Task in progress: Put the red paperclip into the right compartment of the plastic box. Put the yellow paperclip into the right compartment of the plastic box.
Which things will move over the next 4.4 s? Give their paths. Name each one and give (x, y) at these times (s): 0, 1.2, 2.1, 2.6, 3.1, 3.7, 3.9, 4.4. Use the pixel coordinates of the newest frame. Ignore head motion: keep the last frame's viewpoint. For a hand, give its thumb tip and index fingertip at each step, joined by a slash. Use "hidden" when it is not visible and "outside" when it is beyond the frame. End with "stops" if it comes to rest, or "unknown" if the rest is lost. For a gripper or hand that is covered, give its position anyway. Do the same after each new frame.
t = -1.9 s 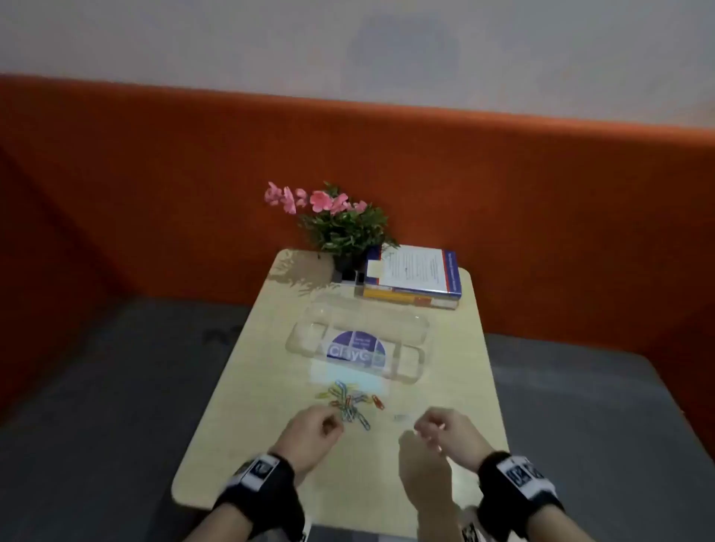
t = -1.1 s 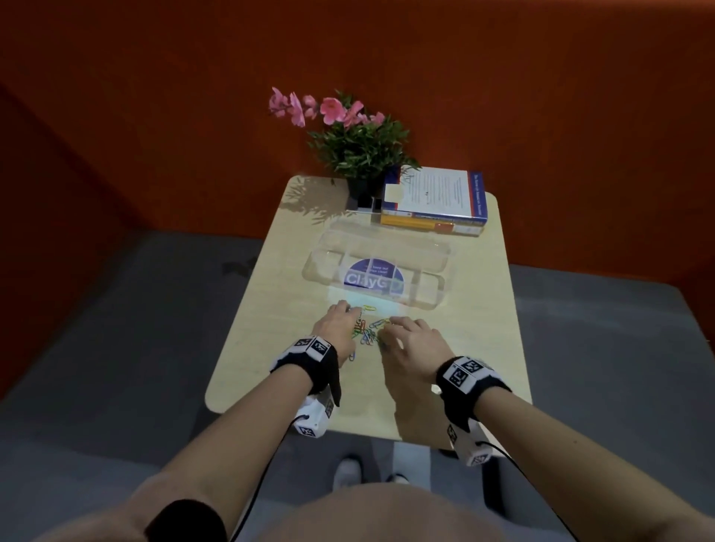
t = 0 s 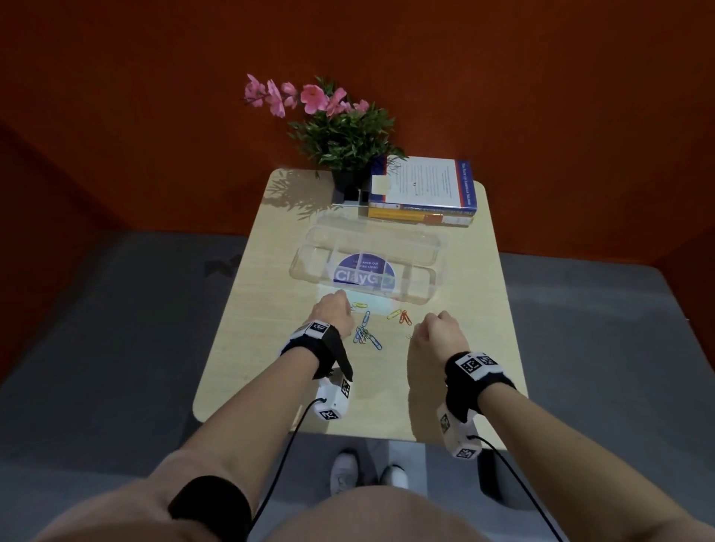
white paperclips: hidden hidden hidden (368, 330) (452, 329) (436, 263) (432, 266) (420, 275)
left hand: (343, 313)/(346, 309) (353, 307)/(346, 301) (319, 305)/(314, 305) (330, 312)/(334, 303) (409, 265)/(419, 268) (385, 242)/(382, 245) (360, 257)/(361, 260) (353, 304)/(362, 293)
right hand: (423, 330)/(424, 335) (415, 345)/(414, 347) (358, 335)/(368, 335) (368, 337)/(372, 339) (447, 326)/(451, 322) (438, 256)/(435, 255) (436, 263)/(438, 261) (396, 308)/(386, 305)

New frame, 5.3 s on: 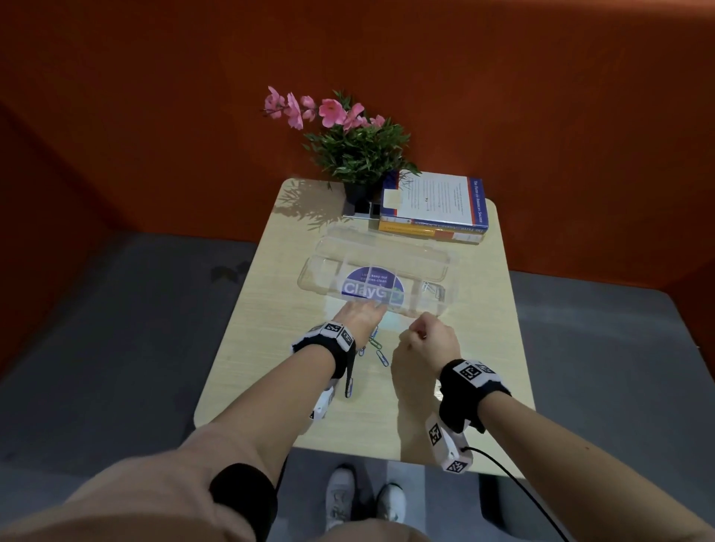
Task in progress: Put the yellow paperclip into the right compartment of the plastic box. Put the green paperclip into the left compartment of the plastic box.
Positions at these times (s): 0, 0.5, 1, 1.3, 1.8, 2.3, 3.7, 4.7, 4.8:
yellow paperclips: hidden (342, 336) (380, 333) (384, 335) (390, 338) (397, 341) (422, 307) (408, 286) (408, 286)
left hand: (357, 322)/(380, 307) (318, 311)/(328, 321) (350, 354)/(339, 346) (334, 357)/(331, 356) (315, 325)/(316, 335) (336, 339)/(325, 330) (374, 279)/(389, 289) (378, 294)/(378, 298) (356, 319)/(355, 322)
right hand: (412, 331)/(411, 329) (364, 333)/(367, 339) (383, 339)/(377, 337) (345, 325)/(345, 323) (368, 319)/(371, 323) (391, 335)/(394, 332) (415, 298)/(407, 296) (411, 324)/(406, 323) (415, 342)/(416, 341)

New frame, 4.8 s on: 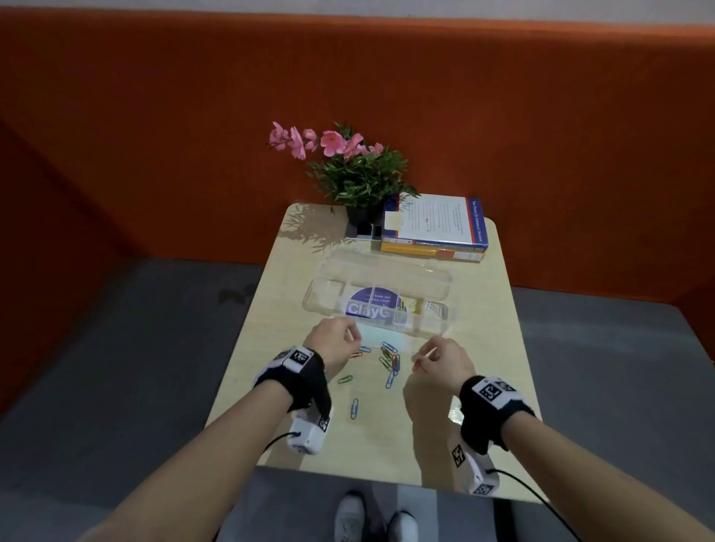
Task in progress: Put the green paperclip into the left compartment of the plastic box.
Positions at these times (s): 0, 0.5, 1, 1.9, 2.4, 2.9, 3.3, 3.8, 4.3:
red paperclips: (395, 362) (395, 362) hidden hidden hidden hidden hidden (414, 360) (414, 364)
left hand: (359, 339)/(359, 342) (353, 367)/(356, 366) (382, 349)/(390, 349) (385, 351)/(386, 344) (384, 349)/(389, 340) (384, 343)/(387, 341) (376, 341)/(385, 335) (328, 348)/(332, 351) (352, 351)/(355, 348)
right hand: (419, 361)/(420, 360) (417, 368)/(416, 367) (430, 374)/(422, 373) (412, 359)/(415, 356) (411, 372)/(412, 359) (402, 356)/(407, 359) (399, 366)/(397, 371) (407, 350)/(414, 353) (403, 353)/(398, 361)

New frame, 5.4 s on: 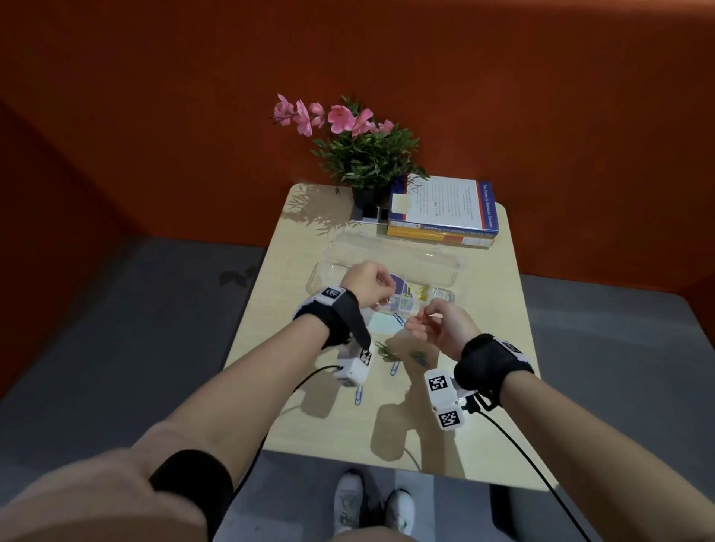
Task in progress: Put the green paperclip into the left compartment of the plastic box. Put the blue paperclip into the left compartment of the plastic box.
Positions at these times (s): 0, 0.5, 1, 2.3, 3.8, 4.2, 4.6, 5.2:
red paperclips: (423, 318) (415, 285) (389, 283) stops
green paperclips: (347, 342) (347, 342) (347, 342) hidden (345, 334) (340, 293) (347, 289) (358, 283)
green paperclip: (349, 365) (349, 365) (349, 365) (349, 365) (349, 365) (351, 356) (388, 336) (375, 302)
left hand: (389, 291)/(391, 293) (377, 267)/(390, 268) (332, 298)/(347, 297) (379, 344)/(385, 344) (346, 341)/(345, 338) (342, 300)/(339, 297) (362, 269)/(365, 270) (331, 324)/(335, 324)
right hand: (426, 316)/(420, 314) (425, 285)/(415, 279) (400, 259)/(400, 264) (423, 340)/(425, 331) (365, 345)/(362, 352) (355, 364)/(349, 362) (387, 333)/(392, 334) (367, 249)/(371, 252)

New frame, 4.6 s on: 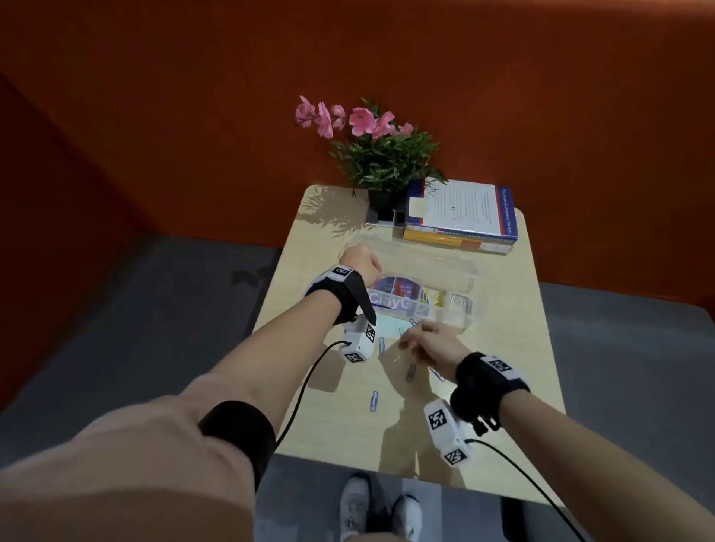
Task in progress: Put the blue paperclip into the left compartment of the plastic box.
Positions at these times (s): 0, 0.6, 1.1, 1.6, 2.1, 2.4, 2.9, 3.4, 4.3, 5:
green paperclips: (364, 295) (375, 289) (385, 284) stops
green paperclip: (404, 342) (391, 307) (381, 282) stops
blue paperclip: (374, 401) (374, 401) (374, 401) (389, 359) (395, 350) (391, 347) (397, 347) hidden hidden (357, 275)
blue paperclips: (411, 372) (411, 372) (411, 372) (412, 374) (418, 376) (422, 377) (428, 379) (434, 375) (444, 368) (406, 310)
left hand: (379, 273)/(382, 275) (347, 329)/(351, 329) (370, 405)/(361, 394) (377, 354)/(378, 357) (382, 338)/(386, 341) (374, 338)/(377, 338) (378, 335)/(388, 341) (397, 323)/(417, 319) (396, 326)/(404, 329) (344, 256)/(356, 259)
right hand: (404, 339)/(410, 341) (386, 254)/(388, 257) (438, 375)/(446, 373) (429, 370)/(429, 371) (417, 375)/(412, 375) (422, 371)/(423, 367) (435, 391)/(433, 375) (431, 380)/(433, 376) (446, 380)/(447, 377) (405, 310)/(409, 305)

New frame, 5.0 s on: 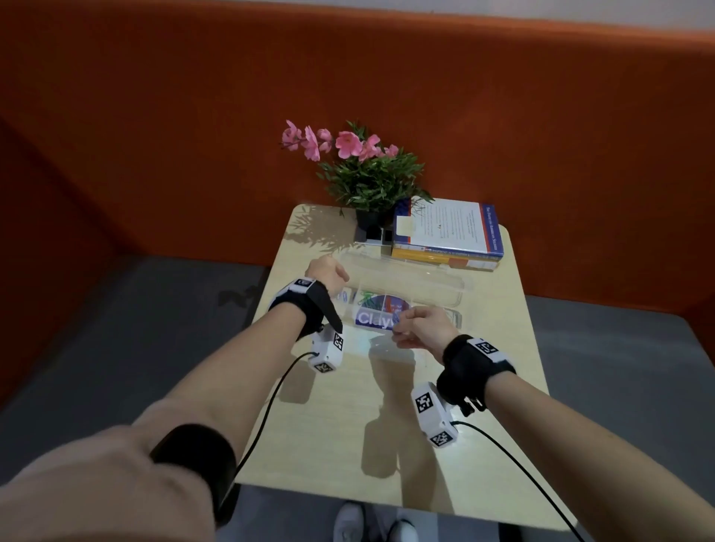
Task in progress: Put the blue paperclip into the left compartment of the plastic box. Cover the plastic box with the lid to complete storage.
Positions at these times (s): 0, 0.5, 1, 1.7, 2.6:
clear plastic box lid: (400, 277) (400, 277) (404, 281) (417, 250) (408, 318)
blue paperclips: (397, 332) (342, 293) (349, 307) (349, 307) hidden
left hand: (332, 277)/(345, 280) (307, 297)/(320, 296) (336, 270)/(330, 278) (333, 248)/(333, 249) (351, 342)/(363, 280)
right hand: (395, 332)/(399, 327) (355, 282)/(349, 282) (464, 264)/(471, 280) (503, 264)/(480, 279) (451, 350)/(456, 301)

